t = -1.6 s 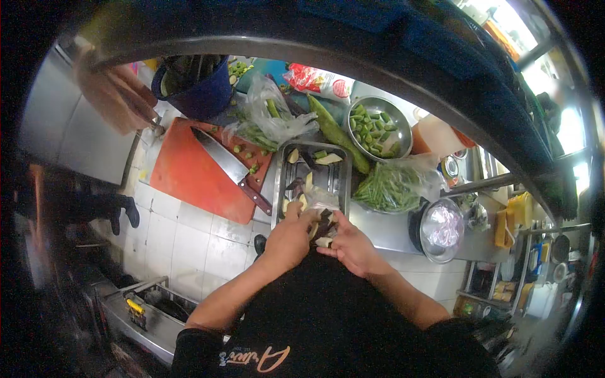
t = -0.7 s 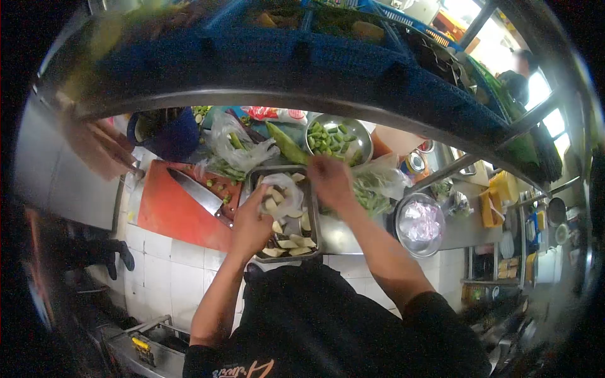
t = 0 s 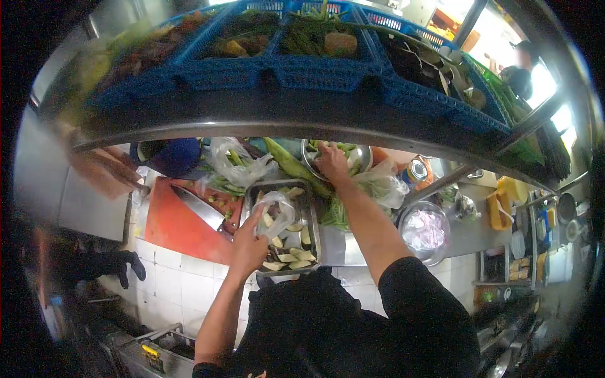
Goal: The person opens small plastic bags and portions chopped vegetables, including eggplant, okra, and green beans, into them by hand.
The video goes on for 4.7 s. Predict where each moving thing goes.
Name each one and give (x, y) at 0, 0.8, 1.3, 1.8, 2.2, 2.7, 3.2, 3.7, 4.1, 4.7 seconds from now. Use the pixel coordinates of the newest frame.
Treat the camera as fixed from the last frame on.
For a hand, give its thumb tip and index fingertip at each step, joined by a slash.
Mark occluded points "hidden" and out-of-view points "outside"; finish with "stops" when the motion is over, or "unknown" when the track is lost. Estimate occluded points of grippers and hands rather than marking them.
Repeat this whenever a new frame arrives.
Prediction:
small clear plastic bag: (274, 214) (288, 196) (281, 210) (269, 222) (272, 211) (286, 209) (287, 208) (296, 211) stops
large plastic bag of green beans: (373, 194) (373, 194) (373, 194) (373, 194) (373, 194) (373, 194) (373, 194) (361, 205) (355, 204) (364, 204)
handful of chopped okra: (329, 149) (302, 208) (284, 214) (271, 221) (273, 214) (283, 211) (284, 209) (292, 212) stops
left hand: (261, 237)/(260, 206) (288, 210)/(286, 186) (273, 223)/(268, 198) (261, 247)/(257, 218) (260, 229)/(254, 199) (271, 223)/(269, 192) (270, 221)/(270, 191) (284, 228)/(285, 196) stops
right hand: (317, 156)/(318, 144) (306, 192)/(295, 190) (292, 205)/(292, 195) (271, 170)/(272, 171) (276, 184)/(273, 178) (329, 156)/(328, 155) (312, 166)/(308, 153) (382, 187)/(383, 182) (370, 195)/(366, 191) (400, 190)/(400, 185)

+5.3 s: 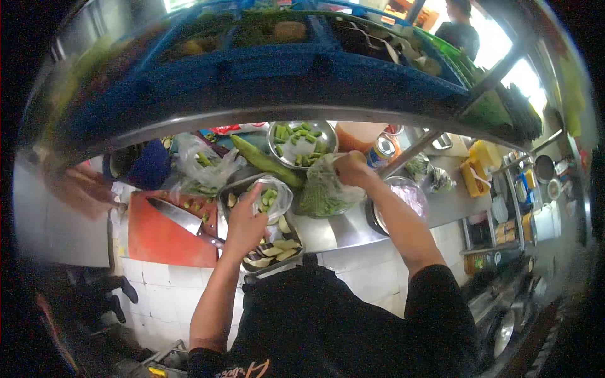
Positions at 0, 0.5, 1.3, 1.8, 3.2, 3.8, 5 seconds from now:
small clear plastic bag: (271, 198) (272, 197) (273, 201) (271, 205) (316, 277) (350, 302) (449, 227)
handful of cut green beans: (377, 148) (381, 139) (270, 187) (268, 203) (325, 301) hidden hidden
left hand: (261, 216)/(260, 186) (261, 214)/(259, 182) (264, 207)/(260, 175) (258, 209)/(255, 177) (314, 256)/(317, 275) (382, 313)/(382, 307) (485, 231)/(480, 210)
right hand: (346, 173)/(346, 170) (378, 152)/(376, 146) (279, 211)/(270, 205) (272, 204)/(263, 200) (312, 208)/(306, 193) (412, 271)/(408, 266) (463, 219)/(463, 213)

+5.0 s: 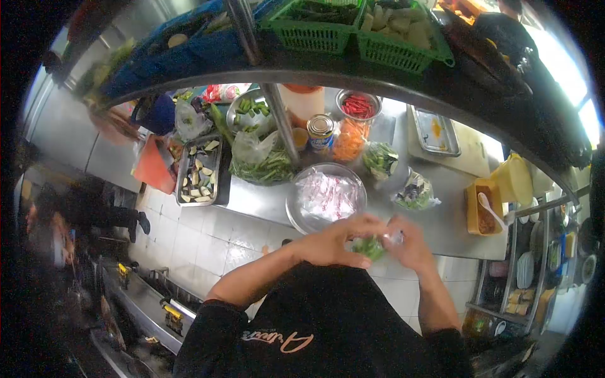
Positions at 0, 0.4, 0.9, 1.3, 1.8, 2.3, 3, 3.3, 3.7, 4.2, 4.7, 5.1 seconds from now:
small clear plastic bag: (371, 246) (398, 180) (383, 221) (388, 229) (395, 191) (390, 189) stops
small clear plastic bag: hidden hidden hidden hidden hidden (321, 193) (318, 191) (313, 198) (272, 196) (239, 231) (183, 271) (178, 242)
small clear plastic bag: hidden hidden hidden hidden hidden hidden hidden hidden hidden hidden (257, 227) (308, 178)
left hand: (370, 268)/(388, 232) (291, 179)/(291, 174) (395, 210)/(397, 199) (399, 218)/(401, 210) (330, 168)/(325, 167) (313, 188)/(314, 186) (308, 194)/(305, 190) (308, 196)/(304, 195) (238, 164)/(246, 165) (221, 199)/(222, 211) (168, 257)/(171, 262) (162, 241)/(165, 244)
right hand: (381, 241)/(386, 233) (405, 188)/(408, 180) (399, 212)/(404, 208) (400, 224)/(404, 217) (413, 185)/(419, 175) (324, 211)/(330, 186) (310, 211)/(316, 183) (310, 203)/(312, 187) (325, 205)/(328, 185) (271, 215)/(272, 209) (261, 206)/(262, 205) (334, 117)/(323, 119)

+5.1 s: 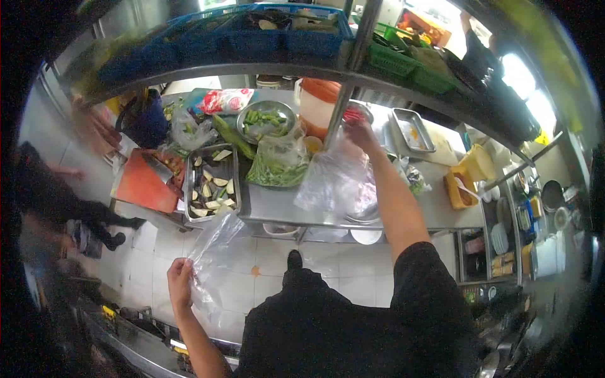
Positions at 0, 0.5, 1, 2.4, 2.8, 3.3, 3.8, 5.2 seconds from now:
small clear plastic bag: (210, 260) (232, 223) (216, 255) (310, 275) (267, 290) (245, 297) (214, 283) (172, 202)
small clear plastic bag: (333, 178) (328, 155) (325, 184) stops
left hand: (189, 261)/(191, 265) (204, 223)/(205, 228) (204, 246)/(207, 248) (278, 293)/(280, 297) (275, 334)/(277, 336) (348, 334)/(352, 330) (263, 328)/(266, 332) (165, 202)/(166, 200)
right hand: (355, 124)/(345, 126) (309, 116)/(306, 110) (364, 116)/(364, 109) (341, 235)/(337, 235) (262, 247)/(262, 247) (213, 266)/(213, 268) (186, 248)/(186, 250) (175, 221)/(179, 218)

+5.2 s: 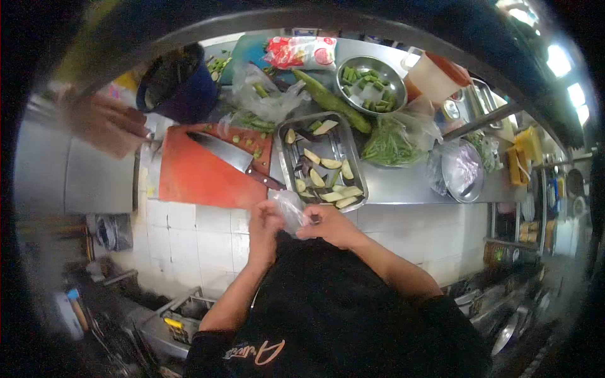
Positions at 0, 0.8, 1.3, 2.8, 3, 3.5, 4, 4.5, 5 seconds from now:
small clear plastic bag: (289, 211) (249, 159) (288, 139) (304, 181) (304, 183) (317, 177) (286, 139) (287, 140) (308, 135)
handful of eggplant pieces: hidden (335, 187) (330, 178) (329, 205) (324, 204) (321, 183) (282, 140) (280, 143) (309, 134)
left hand: (282, 215)/(280, 209) (242, 158)/(244, 153) (293, 128)/(290, 131) (308, 196)/(314, 186) (299, 198)/(307, 186) (299, 189)/(312, 168) (274, 146)/(284, 122) (270, 150)/(277, 124) (301, 150)/(301, 111)
right hand: (300, 235)/(304, 228) (313, 209)/(314, 172) (307, 200)/(305, 168) (319, 194)/(328, 177) (320, 190)/(316, 179) (328, 188)/(327, 174) (335, 191)/(330, 164) (322, 182)/(321, 170) (311, 145)/(316, 110)

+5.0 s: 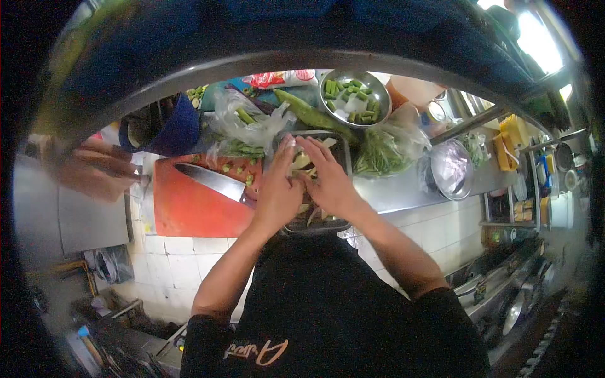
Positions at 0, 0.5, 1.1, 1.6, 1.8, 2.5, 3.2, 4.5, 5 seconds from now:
small clear plastic bag: (301, 165) (312, 167) (311, 180) (312, 182) (312, 181) (319, 175) (327, 168) (325, 184) (329, 186)
handful of eggplant pieces: (302, 164) (305, 191) (309, 188) (306, 191) (306, 190) (312, 188) hidden (323, 210) (326, 212)
handful of chopped okra: hidden hidden hidden hidden hidden (378, 102) (330, 163) (318, 174) (322, 176)
left hand: (295, 181)/(291, 142) (294, 164)/(300, 132) (287, 198)/(293, 169) (285, 195)/(292, 167) (286, 194)/(294, 167) (293, 184)/(300, 158) (314, 173)/(317, 147) (305, 190)/(312, 156) (311, 192)/(319, 158)
right hand: (305, 174)/(305, 139) (339, 163)/(323, 123) (350, 95)/(358, 86) (331, 117)/(340, 109) (327, 116)/(337, 108) (393, 86)/(383, 82) (325, 169)/(328, 150) (388, 151)/(386, 145) (382, 145)/(382, 139)

